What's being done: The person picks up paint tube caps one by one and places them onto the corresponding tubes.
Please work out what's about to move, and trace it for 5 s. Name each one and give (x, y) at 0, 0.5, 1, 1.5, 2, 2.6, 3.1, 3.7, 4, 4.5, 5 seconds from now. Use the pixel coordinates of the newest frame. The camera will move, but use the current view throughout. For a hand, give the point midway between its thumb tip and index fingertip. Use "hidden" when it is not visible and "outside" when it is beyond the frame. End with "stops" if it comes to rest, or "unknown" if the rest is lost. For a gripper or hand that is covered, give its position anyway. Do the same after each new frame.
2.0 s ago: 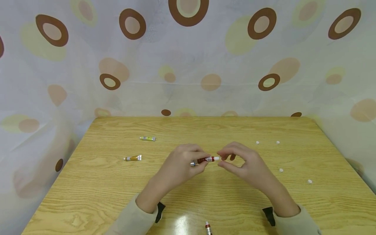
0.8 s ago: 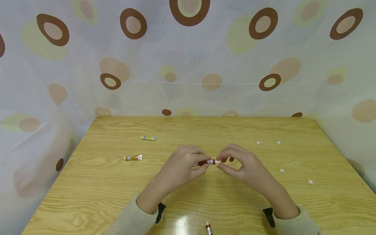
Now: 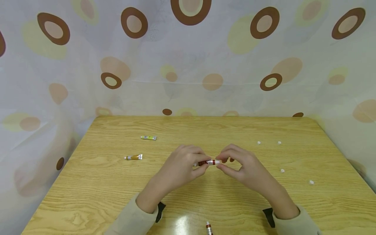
dark red paint tube: (205, 163) (205, 164) (211, 163) (209, 163) (200, 158) (196, 163) (195, 167) stops
white cap of dark red tube: (219, 162) (218, 163) (218, 163) (216, 162) (210, 158) (206, 162) (203, 166) (201, 168) stops
left hand: (212, 163) (213, 163) (214, 162) (211, 162) (207, 159) (203, 164) (202, 167) (200, 168) stops
right hand: (221, 163) (221, 164) (220, 164) (218, 163) (229, 160) (252, 159) (268, 158) (281, 165) (282, 168) (281, 172) (281, 173)

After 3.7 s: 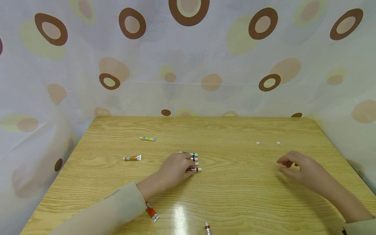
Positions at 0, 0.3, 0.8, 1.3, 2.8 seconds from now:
left hand: (199, 169) (198, 169) (196, 169) (196, 168) (176, 168)
right hand: (280, 165) (280, 169) (279, 172) (279, 173) (277, 169)

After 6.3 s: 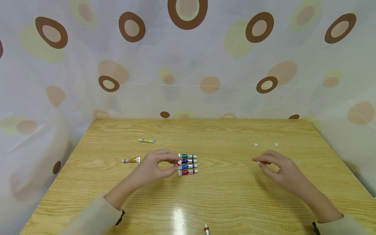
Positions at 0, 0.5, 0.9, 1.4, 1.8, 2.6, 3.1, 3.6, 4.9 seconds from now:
orange-red paint tube: (177, 163) (184, 164) (191, 166) (200, 167) (204, 168) stops
white cap of orange-red tube: (259, 163) (247, 163) (239, 165) (227, 167) (222, 169) (218, 171) stops
left hand: (184, 163) (193, 163) (202, 166) (211, 168) (214, 169) stops
right hand: (257, 162) (246, 162) (238, 163) (228, 165) (224, 168) (223, 170) (221, 170) (220, 170) (224, 171)

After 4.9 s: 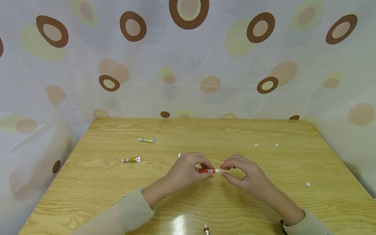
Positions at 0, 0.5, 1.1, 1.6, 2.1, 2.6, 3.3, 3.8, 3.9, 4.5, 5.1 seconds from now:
orange-red paint tube: (205, 170) (206, 172) (205, 173) (205, 174) (205, 174) (206, 173) (206, 173) (210, 174) (208, 174) (201, 173) (194, 175)
white cap of orange-red tube: (218, 170) (219, 172) (218, 173) (218, 173) (217, 174) (218, 174) (217, 173) (217, 174) (217, 174) (211, 173) (202, 174)
left hand: (216, 171) (217, 172) (216, 173) (216, 173) (216, 174) (216, 173) (214, 173) (214, 173) (214, 174) (209, 173) (201, 174)
right hand: (225, 171) (222, 172) (222, 173) (221, 173) (220, 173) (221, 172) (218, 173) (218, 175) (219, 175) (221, 171) (239, 158)

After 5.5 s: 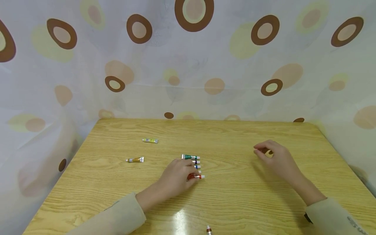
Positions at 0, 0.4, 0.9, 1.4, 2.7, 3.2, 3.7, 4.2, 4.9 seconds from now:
ochre paint tube: (136, 160) (136, 160) (136, 160) (136, 160) (136, 160) (136, 160) (136, 160) (137, 159) (147, 154)
white cap of ochre tube: (259, 147) (259, 147) (260, 147) (258, 150) (255, 149) (253, 149) (249, 149) (247, 151) (246, 151)
left hand: (203, 176) (201, 177) (200, 177) (199, 177) (188, 168) (161, 161) (146, 158) (142, 160) (153, 154)
right hand: (256, 150) (263, 145) (260, 147) (257, 150) (255, 148) (253, 149) (248, 149) stops

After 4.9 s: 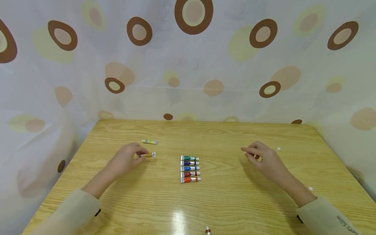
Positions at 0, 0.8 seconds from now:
ochre paint tube: (147, 155) (166, 153)
left hand: (153, 155) (173, 152)

